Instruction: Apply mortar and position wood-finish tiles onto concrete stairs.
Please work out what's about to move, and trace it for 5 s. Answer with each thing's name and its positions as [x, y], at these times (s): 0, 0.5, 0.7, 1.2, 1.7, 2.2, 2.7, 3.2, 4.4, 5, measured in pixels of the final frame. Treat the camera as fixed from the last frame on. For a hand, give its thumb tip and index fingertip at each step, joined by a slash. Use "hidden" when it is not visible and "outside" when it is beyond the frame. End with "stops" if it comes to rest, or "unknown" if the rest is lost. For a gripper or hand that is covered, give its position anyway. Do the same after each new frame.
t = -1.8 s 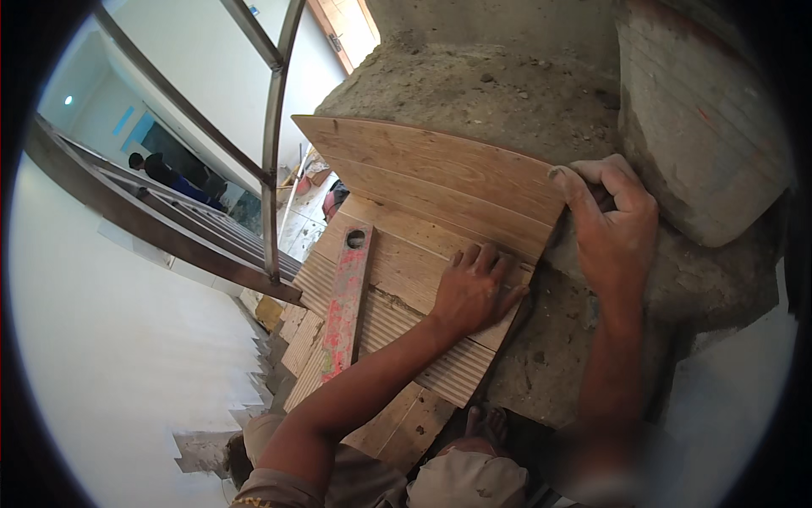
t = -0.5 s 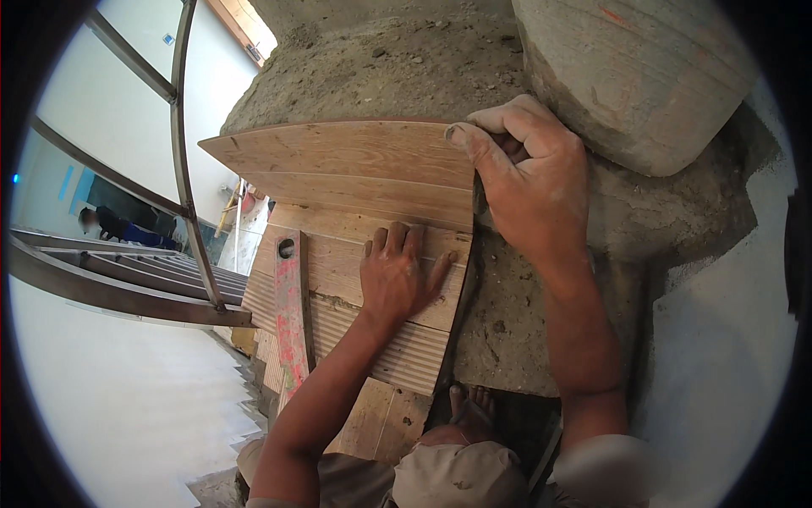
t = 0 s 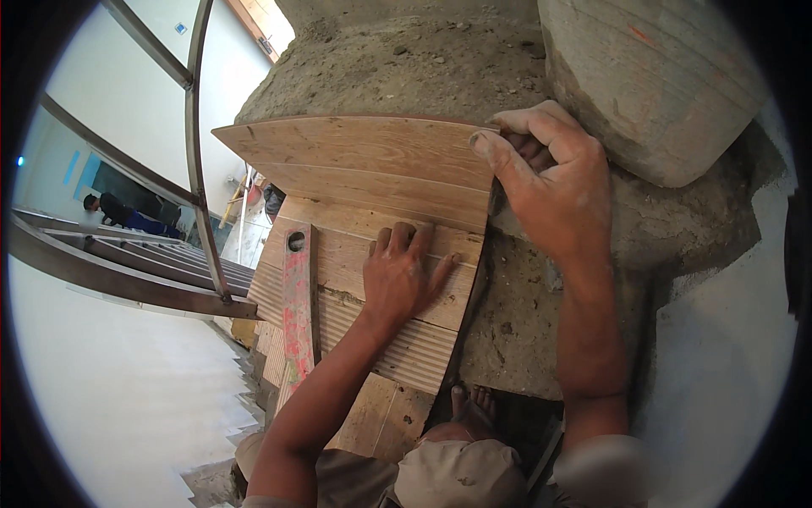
left hand: [453, 257]/[426, 228] [458, 259]/[432, 230] [454, 258]/[426, 229] [453, 259]/[421, 232] [452, 256]/[422, 225] [451, 246]/[419, 222] [450, 247]/[418, 225] [443, 254]/[418, 226] [426, 262]/[396, 231] [310, 299]/[285, 262]
right hand: [484, 137]/[498, 130] [490, 136]/[503, 133] [490, 135]/[503, 131] [493, 140]/[506, 137] [493, 142]/[506, 135] [496, 138]/[510, 137] [501, 141]/[512, 134] [495, 144]/[507, 132] [492, 140]/[504, 132] [486, 132]/[502, 115]

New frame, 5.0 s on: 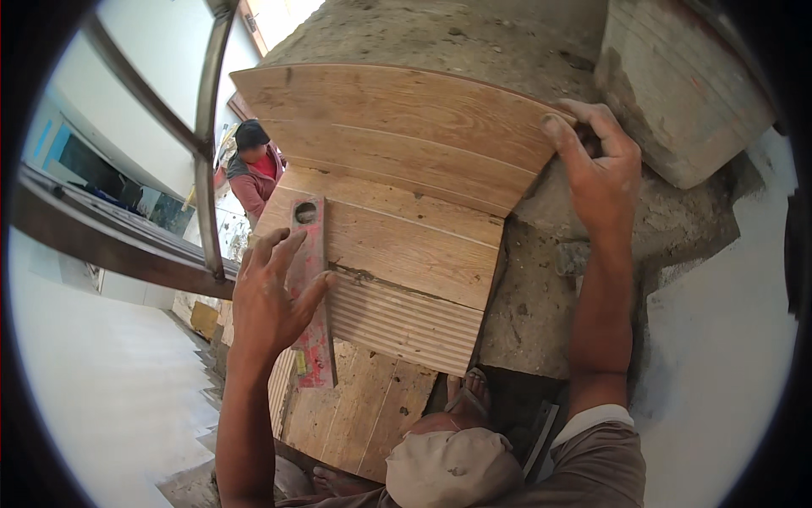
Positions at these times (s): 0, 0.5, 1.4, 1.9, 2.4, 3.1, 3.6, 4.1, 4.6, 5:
red spirit level: [311, 290] [311, 290] [311, 290] [311, 290] [311, 290] [311, 290] [308, 294] [308, 281] [228, 182] [264, 121]
rubber mallet: [575, 264] [580, 270] [586, 277] [548, 277] [461, 268] [500, 265] [576, 296] stops
left hand: [326, 277]/[297, 234] [288, 264]/[275, 243] [331, 272]/[295, 231] [417, 342]/[381, 274] [424, 345]/[381, 271] [426, 339]/[380, 270] [376, 304]/[331, 248] [318, 281]/[300, 243] [275, 179]/[216, 164] [287, 104]/[258, 115]
right hand: [551, 122]/[559, 111] [558, 214]/[567, 195] [581, 310]/[601, 300] [550, 314]/[556, 297] [477, 305]/[481, 278] [507, 303]/[514, 279] [560, 310]/[571, 293] [416, 326]/[416, 301] [491, 316]/[495, 295] [523, 318]/[522, 303]

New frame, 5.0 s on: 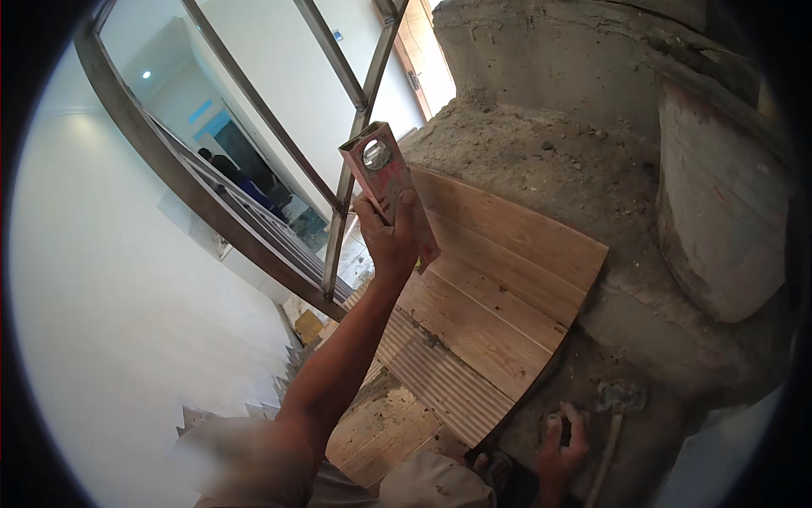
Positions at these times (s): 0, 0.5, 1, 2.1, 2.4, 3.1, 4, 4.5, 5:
red spirit level: [392, 199] [406, 202] [404, 206] [420, 204] [436, 200] [438, 201] [438, 200] [441, 199] [431, 200]
wood-finish riser tile: [507, 248] [507, 248] [507, 248] [507, 248] [506, 228] [508, 232] [502, 233] stops
left hand: [409, 192]/[388, 194] [415, 195]/[396, 190] [428, 208]/[399, 196] [450, 238]/[424, 234] [460, 252]/[442, 241] stops
right hand: [557, 421]/[564, 407] [554, 422]/[557, 409] [552, 425]/[552, 411] [505, 259]/[513, 233] [453, 178]/[462, 169] [454, 174]/[463, 166] [456, 174]/[462, 165] [454, 173]/[462, 164] [478, 192]/[492, 174]

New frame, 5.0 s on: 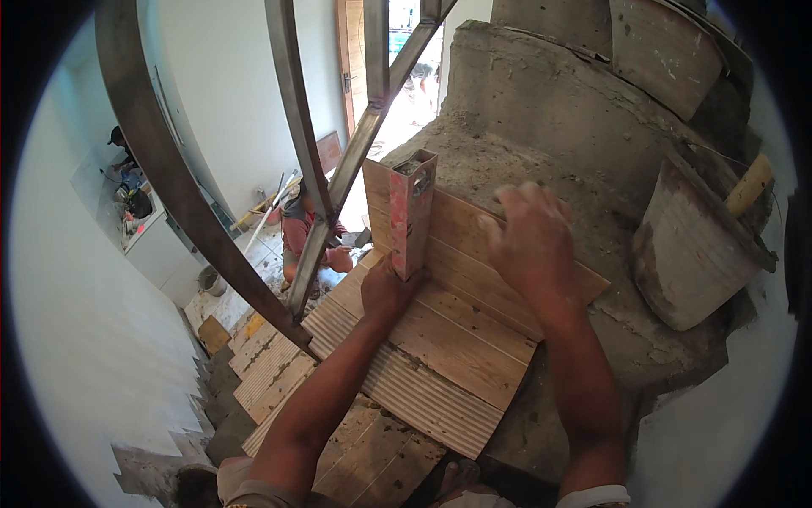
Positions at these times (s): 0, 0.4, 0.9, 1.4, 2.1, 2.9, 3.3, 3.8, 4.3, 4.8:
red spirit level: [411, 216] [396, 213] [388, 215] [373, 216] [374, 220] [393, 213] [395, 213] [391, 215] [394, 217] [386, 216]
wood-finish riser tile: [476, 248] [476, 248] [495, 266] [489, 267] stops
left hand: [428, 274]/[407, 257] [419, 277]/[392, 230] [421, 286]/[400, 246] [420, 284]/[401, 256] [415, 286]/[396, 250] [428, 259]/[383, 221] [433, 249]/[395, 224] [425, 243]/[395, 223] [427, 241]/[415, 242] [421, 243]/[403, 235]
right hand: [491, 218]/[506, 205] [595, 288]/[610, 273] [600, 290]/[608, 282] [595, 285]/[604, 279] [597, 284]/[602, 287] [595, 279]/[604, 279] stops

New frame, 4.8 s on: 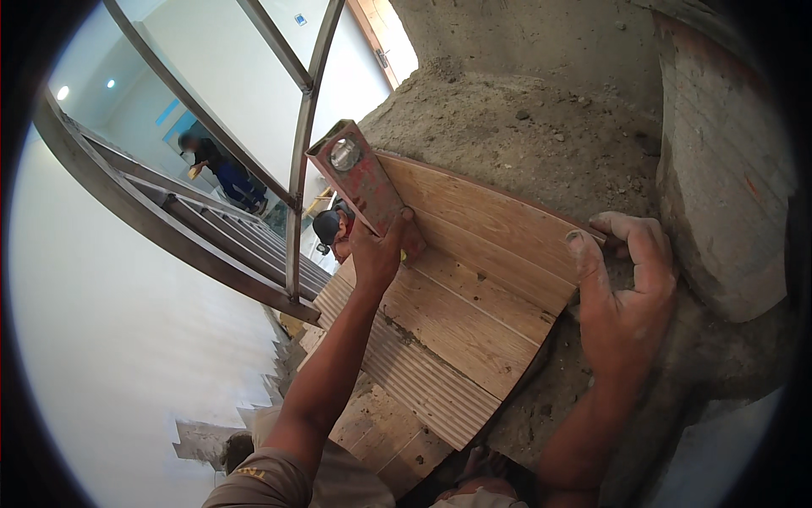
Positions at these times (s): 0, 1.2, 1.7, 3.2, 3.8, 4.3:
left hand: [405, 211]/[392, 206] [411, 208]/[393, 204] [411, 208]/[401, 205] [413, 226]/[404, 221] [417, 231]/[409, 226] [419, 229]/[411, 226]

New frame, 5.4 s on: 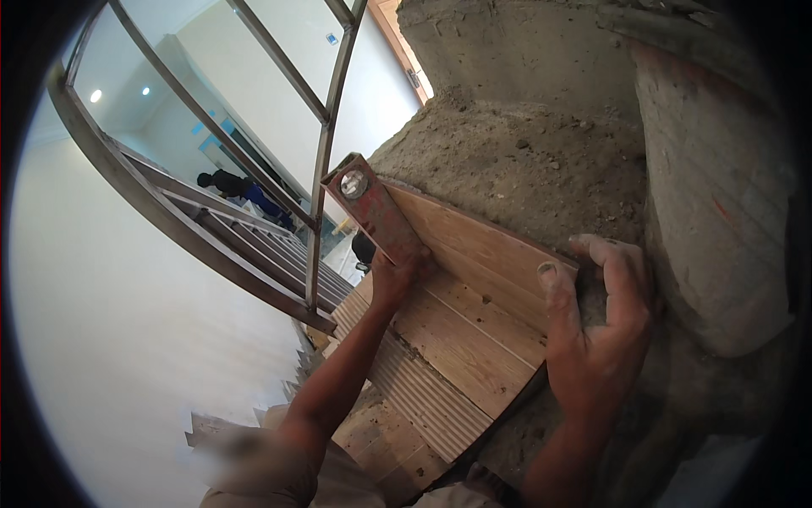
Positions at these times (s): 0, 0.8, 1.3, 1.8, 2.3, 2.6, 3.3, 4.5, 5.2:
red spirit level: [378, 220] [382, 316] [360, 318] stops
small mortar bucket: hidden hidden hidden [253, 460] [264, 465] [281, 472] [258, 470] [260, 476] [545, 501]
wood-finish riser tile: [472, 258] [443, 231] [437, 238] stops
left hand: [420, 249]/[410, 246] [377, 349]/[364, 333] [235, 354]/[250, 333] [233, 444]/[228, 433] [270, 496]/[275, 495] [266, 476]/[273, 480] [244, 479]/[229, 453] [193, 494]/[213, 499] outside
right hand: [550, 272]/[577, 250] [585, 252]/[608, 236] [602, 276]/[635, 233] [339, 441]/[334, 430] [368, 465]/[391, 456] outside outside unknown

